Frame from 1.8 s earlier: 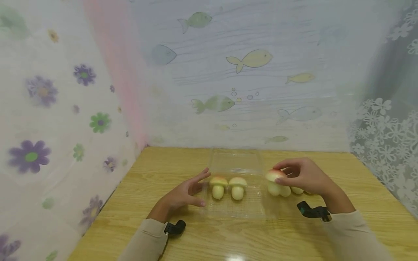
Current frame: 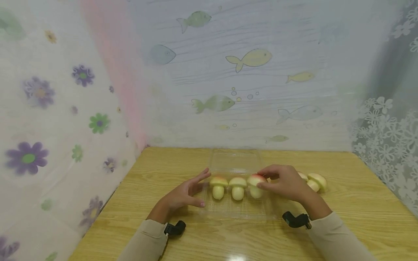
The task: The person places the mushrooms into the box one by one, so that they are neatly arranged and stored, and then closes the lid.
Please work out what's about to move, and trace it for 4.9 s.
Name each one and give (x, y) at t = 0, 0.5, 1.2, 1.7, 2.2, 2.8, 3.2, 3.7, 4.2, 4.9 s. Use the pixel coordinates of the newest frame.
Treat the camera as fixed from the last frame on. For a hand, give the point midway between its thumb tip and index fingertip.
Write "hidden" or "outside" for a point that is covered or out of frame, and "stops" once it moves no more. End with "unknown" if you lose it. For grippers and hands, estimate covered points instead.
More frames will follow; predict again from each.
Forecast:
right hand: (255, 180) (253, 181) (254, 182) (255, 184) (254, 183) (255, 183) (255, 182) (256, 182) (259, 180) (275, 169)

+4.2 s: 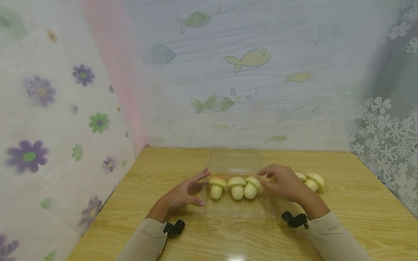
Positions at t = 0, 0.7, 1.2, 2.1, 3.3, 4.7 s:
right hand: (258, 179) (274, 169) (287, 164) (310, 165) (318, 173) (320, 173)

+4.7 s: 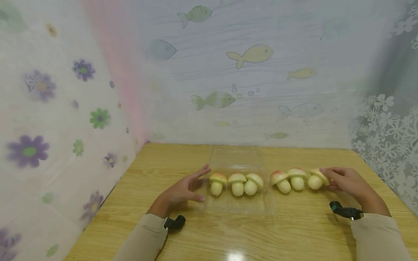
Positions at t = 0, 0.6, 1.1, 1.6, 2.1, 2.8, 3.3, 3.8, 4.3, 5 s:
toy mushroom with yellowish cap: (317, 179) (316, 175) (312, 172) (306, 166) (292, 161) (273, 160) (260, 166) (248, 172) (237, 180) (228, 190)
right hand: (320, 170) (317, 165) (313, 161) (306, 156) (294, 151) (272, 151) (259, 156) (245, 163) (234, 170) (224, 180)

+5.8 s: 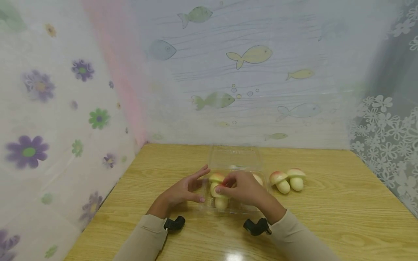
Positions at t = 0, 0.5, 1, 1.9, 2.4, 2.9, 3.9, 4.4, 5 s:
right hand: (216, 189) (217, 191) (215, 192) (219, 190) (220, 189) (222, 182) (255, 169) (273, 164) (288, 162)

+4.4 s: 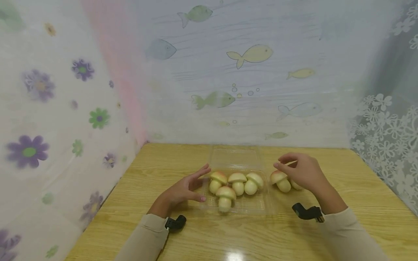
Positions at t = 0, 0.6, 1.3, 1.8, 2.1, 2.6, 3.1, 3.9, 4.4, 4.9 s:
toy mushroom with pale pink cap: (297, 184) (297, 184) (297, 179) (297, 179) (297, 179) (298, 177) (297, 173) (291, 170) (287, 170) (280, 172)
right hand: (273, 163) (288, 161) (288, 166) (289, 167) (289, 167) (291, 164) (291, 161) (287, 159) (282, 159) (275, 161)

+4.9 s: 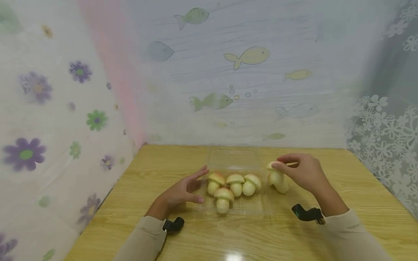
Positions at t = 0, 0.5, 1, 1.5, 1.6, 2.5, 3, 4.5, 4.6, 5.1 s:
toy mushroom with pale pink cap: (276, 173) (266, 178) (257, 183) (251, 190) (251, 190) (245, 198) (243, 200) stops
right hand: (273, 162) (261, 168) (252, 175) (246, 181) (246, 181) (239, 190) (237, 192) (234, 196) stops

